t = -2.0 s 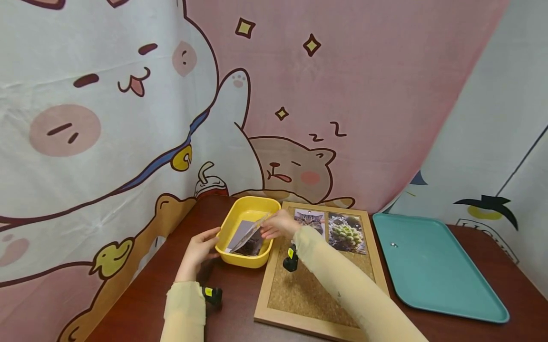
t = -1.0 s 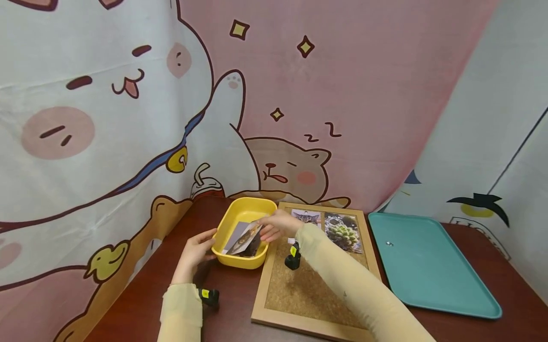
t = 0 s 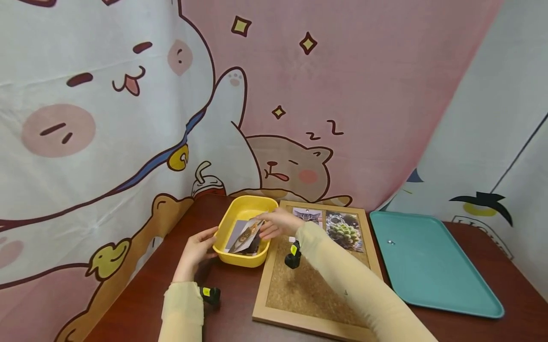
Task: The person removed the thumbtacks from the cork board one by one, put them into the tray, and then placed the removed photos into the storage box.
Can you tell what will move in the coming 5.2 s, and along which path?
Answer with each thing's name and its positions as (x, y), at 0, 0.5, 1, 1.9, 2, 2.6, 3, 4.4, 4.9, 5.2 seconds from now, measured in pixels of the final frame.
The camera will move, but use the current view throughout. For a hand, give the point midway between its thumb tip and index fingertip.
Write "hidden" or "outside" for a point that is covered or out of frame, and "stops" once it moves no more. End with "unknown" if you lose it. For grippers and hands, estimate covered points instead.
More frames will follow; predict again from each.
left hand: (222, 234) (222, 234) (222, 234) (222, 235) (222, 235) (218, 230) (228, 216) (353, 242) (352, 253) (353, 254)
right hand: (265, 217) (259, 222) (263, 221) (333, 221) (341, 223) (364, 228) (363, 231) (361, 234) (361, 233) (357, 227)

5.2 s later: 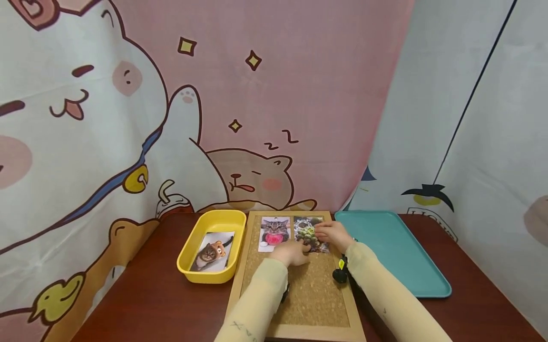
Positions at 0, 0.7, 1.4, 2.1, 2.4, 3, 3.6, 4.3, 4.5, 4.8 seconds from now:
right hand: (322, 228) (317, 221) stops

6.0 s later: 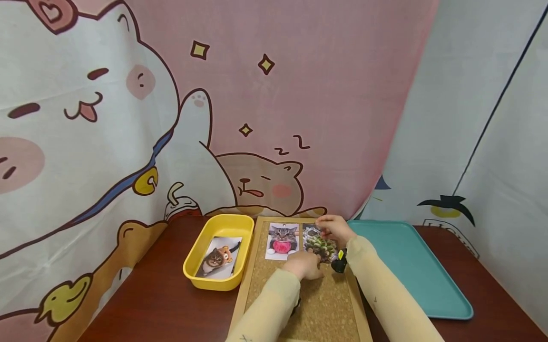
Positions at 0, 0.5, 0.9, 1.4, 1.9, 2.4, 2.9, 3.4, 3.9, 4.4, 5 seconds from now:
small metal thumbtack: (316, 223) (323, 219) (335, 218) (351, 221) (361, 231) (361, 240) (361, 246) (361, 246) (361, 247) hidden hidden
right hand: (323, 223) (330, 220) (341, 219) (357, 221) (366, 231) (369, 240) (369, 245) (370, 245) (354, 234) (341, 238) (337, 237)

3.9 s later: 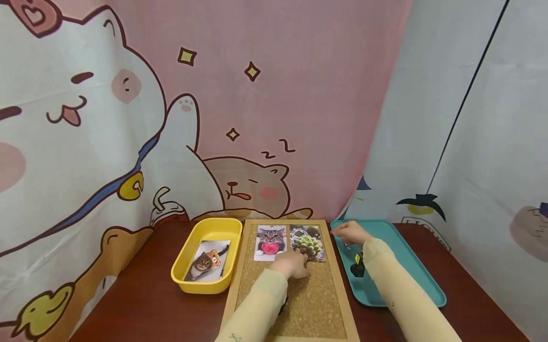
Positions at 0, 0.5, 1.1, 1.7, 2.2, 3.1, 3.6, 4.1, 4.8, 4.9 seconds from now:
left hand: (316, 266) (315, 267) (315, 267) (315, 266) (315, 266) (315, 267) (315, 264) (293, 251) (213, 232) (202, 231)
right hand: (339, 233) (327, 237) (323, 235) (325, 231) (324, 234) (324, 239) stops

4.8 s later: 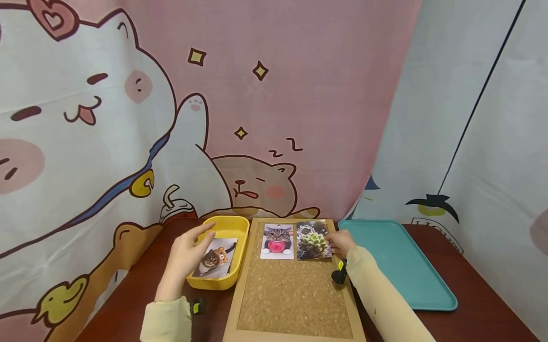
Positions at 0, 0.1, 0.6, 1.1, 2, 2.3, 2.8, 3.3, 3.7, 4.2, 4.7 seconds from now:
left hand: (221, 230) (210, 228) (188, 236) (184, 245) (190, 252) (194, 255) stops

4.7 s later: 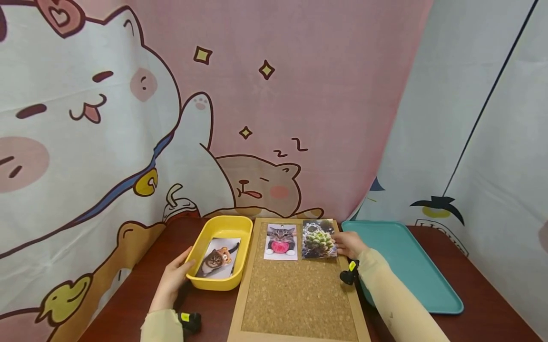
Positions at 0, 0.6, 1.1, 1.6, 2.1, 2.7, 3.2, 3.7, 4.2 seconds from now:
succulent plant photo: (319, 239) (316, 235) (307, 233) (295, 231) (282, 233) (270, 232) (259, 229) (250, 233) (242, 236)
right hand: (341, 236) (333, 233) (324, 230) (313, 228) (301, 230) (289, 227) (279, 225) (269, 227) (261, 229)

